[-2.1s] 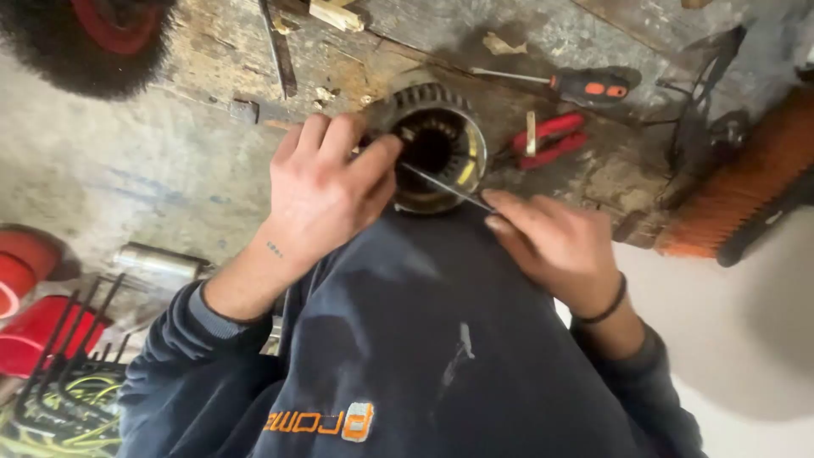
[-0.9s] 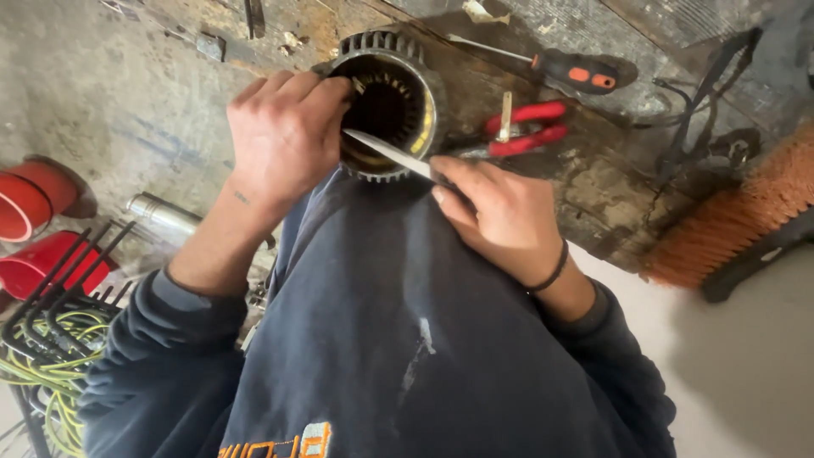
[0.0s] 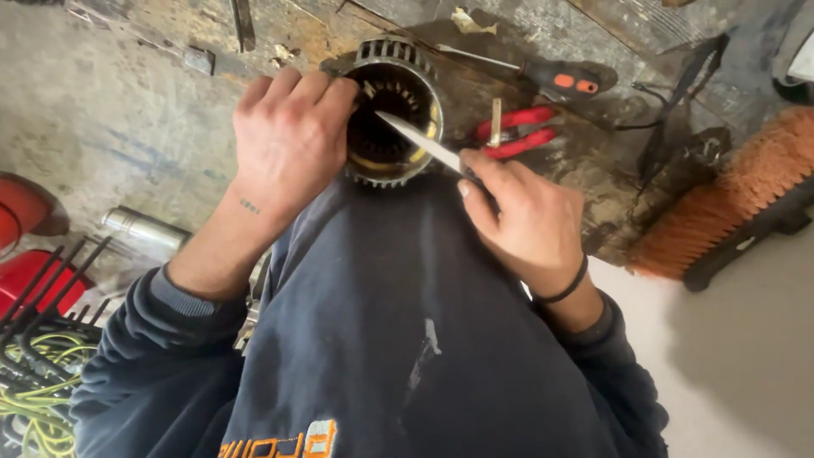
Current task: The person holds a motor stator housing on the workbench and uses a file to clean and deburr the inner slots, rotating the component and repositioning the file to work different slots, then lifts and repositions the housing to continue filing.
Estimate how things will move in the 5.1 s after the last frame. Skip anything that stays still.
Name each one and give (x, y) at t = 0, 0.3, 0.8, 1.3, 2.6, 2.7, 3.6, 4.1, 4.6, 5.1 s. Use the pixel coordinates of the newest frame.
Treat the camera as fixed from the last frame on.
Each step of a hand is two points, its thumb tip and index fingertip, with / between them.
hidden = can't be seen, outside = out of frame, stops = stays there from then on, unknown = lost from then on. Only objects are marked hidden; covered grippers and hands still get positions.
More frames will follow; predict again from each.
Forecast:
finned metal motor stator housing: (388, 114) (388, 115) (384, 113) (385, 115) (383, 111) (367, 106) (367, 106) (385, 103) (378, 82) (366, 87)
black-handled knife-like blade: (458, 163) (452, 163) (458, 162) (456, 161) (460, 161) (463, 163) (483, 188) (447, 170) (417, 149) (432, 182)
pale insulation paper strip: hidden hidden hidden hidden (376, 90) (367, 81) outside hidden hidden hidden
left hand: (343, 98)/(343, 98) (364, 113)/(339, 107) (356, 101)/(341, 100) (343, 106)/(355, 99) (379, 123)/(367, 127) (429, 155)/(418, 156) (240, 5)/outside (362, 148)/(329, 44) (364, 129)/(343, 42) (340, 191)/(353, 60)
right hand: (463, 182)/(466, 157) (457, 181)/(459, 158) (460, 180)/(464, 151) (460, 177)/(463, 149) (461, 176)/(460, 145) (459, 179)/(460, 149) (483, 205)/(491, 175) (451, 185)/(456, 163) (421, 170)/(425, 138) (438, 209)/(441, 169)

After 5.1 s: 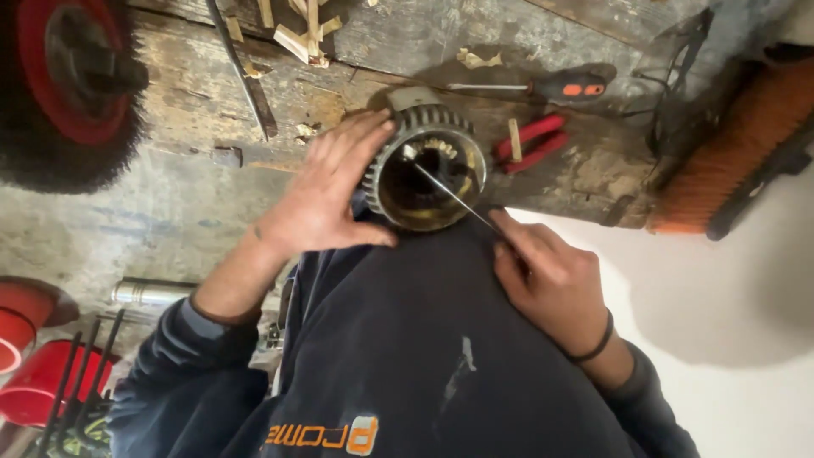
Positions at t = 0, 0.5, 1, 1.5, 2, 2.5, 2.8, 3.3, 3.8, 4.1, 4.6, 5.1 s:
finned metal motor stator housing: (425, 168) (441, 172) (494, 184) (505, 196) (496, 197) (472, 194) (465, 191) (460, 191) (468, 190) (474, 188) (465, 188) (468, 190)
black-handled knife-like blade: (487, 224) (478, 241) (499, 224) (507, 225) (504, 224) (492, 224) (484, 218) (480, 214) (492, 210) (495, 208) (515, 214) (507, 217)
left hand: (395, 247)/(384, 128) (404, 238)/(405, 135) (440, 247)/(426, 143) (451, 254)/(422, 155) (449, 256)/(419, 156) (441, 251)/(401, 164) (437, 251)/(400, 165) (435, 251)/(397, 166) (440, 251)/(410, 163) (442, 246)/(418, 162) (438, 248)/(406, 161) (444, 250)/(407, 160)
right hand: (498, 246)/(495, 212) (487, 265)/(486, 235) (516, 249)/(512, 221) (526, 244)/(518, 226) (525, 243)/(514, 223) (526, 250)/(503, 226) (523, 246)/(492, 216) (522, 240)/(487, 211) (514, 217)/(501, 208) (509, 221)/(503, 208) (530, 232)/(528, 213) (522, 235)/(515, 213)

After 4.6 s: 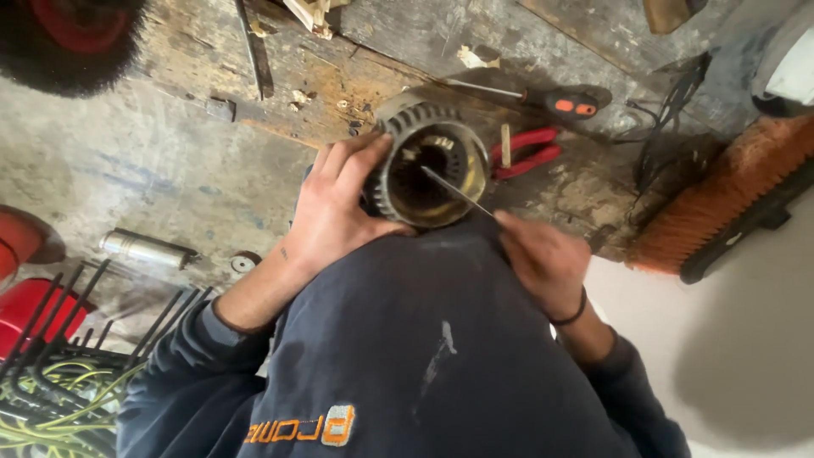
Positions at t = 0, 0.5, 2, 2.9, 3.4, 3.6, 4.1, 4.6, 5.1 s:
black-handled knife-like blade: (490, 214) (481, 215) (473, 204) (474, 197) (484, 199) (487, 205) (482, 209) (524, 197) (578, 178)
left hand: (408, 231)/(387, 136) (412, 235)/(389, 136) (406, 232)/(383, 132) (409, 230)/(389, 126) (411, 225)/(388, 123) (409, 226)/(385, 124) (385, 229)/(373, 126) (388, 180)/(378, 181) (396, 176)/(378, 178)
right hand: (502, 235)/(501, 214) (493, 236)/(489, 211) (484, 220)/(476, 204) (485, 212)/(477, 191) (497, 214)/(495, 199) (501, 221)/(499, 203) (483, 218)/(487, 197) (533, 212)/(545, 194) (581, 192)/(588, 166)

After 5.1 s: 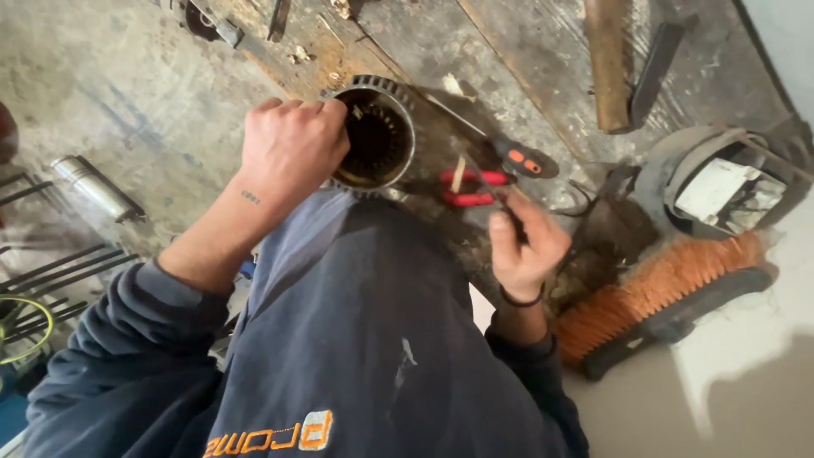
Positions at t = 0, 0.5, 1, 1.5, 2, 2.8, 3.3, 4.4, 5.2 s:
finned metal motor stator housing: (370, 134) (368, 138) (368, 138) (368, 136) (385, 138) (399, 140) (372, 127) stops
black-handled knife-like blade: (499, 201) (491, 185) (406, 214) (397, 214) (408, 224) (423, 226) (392, 200) (386, 206) (385, 207)
left hand: (344, 135)/(326, 128) (198, 54)/(213, 52) (302, 51)/(306, 6) (317, 176)/(375, 75) (329, 172)/(408, 83) (334, 185)/(416, 90) (322, 166)/(376, 94) (353, 111)/(356, 90) (342, 110)/(351, 96)
right hand: (497, 213)/(510, 195) (491, 207)/(502, 181) (410, 241)/(419, 219) (391, 231)/(407, 210) (409, 233)/(415, 207) (421, 236)/(433, 210) (394, 227)/(402, 194) (380, 223)/(399, 201) (378, 217)/(396, 217)

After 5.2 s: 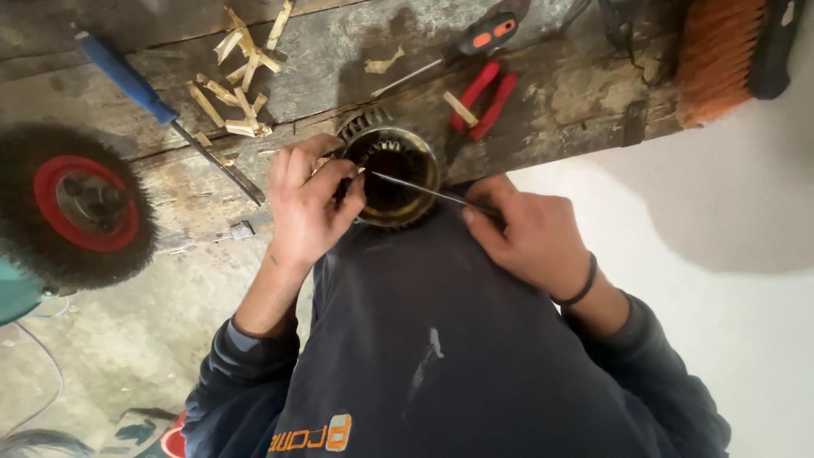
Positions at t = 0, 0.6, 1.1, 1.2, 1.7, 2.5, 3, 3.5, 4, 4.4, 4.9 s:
black-handled knife-like blade: (460, 201) (438, 186) (478, 198) (476, 198) (451, 204) (442, 195) (433, 168) (457, 176) (437, 192) (437, 190) (443, 193)
small curled insulation paper scrap: (360, 169) (358, 173) (260, 180) (265, 166) (286, 107) stops
left hand: (356, 183)/(349, 168) (355, 182)/(346, 172) (263, 180)/(252, 180) (249, 138)/(234, 135) (354, 198)/(341, 164) (385, 240)/(366, 180) (383, 238)/(364, 180) (372, 227)/(366, 181) (375, 233)/(368, 185) (369, 223)/(350, 173) (375, 228)/(351, 171)
right hand: (465, 214)/(475, 197) (438, 198)/(447, 185) (488, 206)/(494, 194) (485, 207)/(489, 191) (456, 215)/(455, 200) (449, 211)/(448, 196) (451, 184)/(452, 168) (467, 192)/(454, 167) (450, 208)/(440, 185) stops

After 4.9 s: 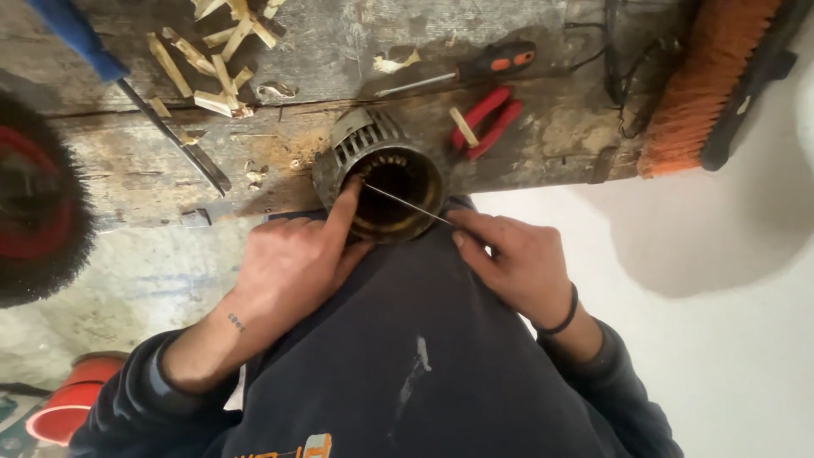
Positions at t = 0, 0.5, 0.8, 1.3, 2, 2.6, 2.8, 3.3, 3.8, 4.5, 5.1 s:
black-handled knife-like blade: (448, 223) (439, 223) (446, 224) (443, 221) (441, 225) (434, 228) (437, 230) (435, 230) (433, 230) stops
left hand: (369, 246)/(350, 182) (369, 247)/(352, 177) (369, 245)/(352, 176) (367, 247)/(349, 174) (366, 252)/(354, 196) (365, 250)/(357, 184) (362, 249)/(353, 191) (363, 244)/(349, 187) (363, 244)/(346, 190) (343, 252)/(376, 197) (340, 251)/(373, 196)
right hand: (458, 237)/(452, 215) (448, 237)/(441, 215) (454, 236)/(451, 216) (454, 236)/(448, 218) (452, 245)/(445, 220) (448, 252)/(441, 223) (451, 253)/(443, 225) (447, 253)/(441, 224) (445, 254)/(440, 227) (442, 255)/(436, 227) (439, 260)/(435, 229)

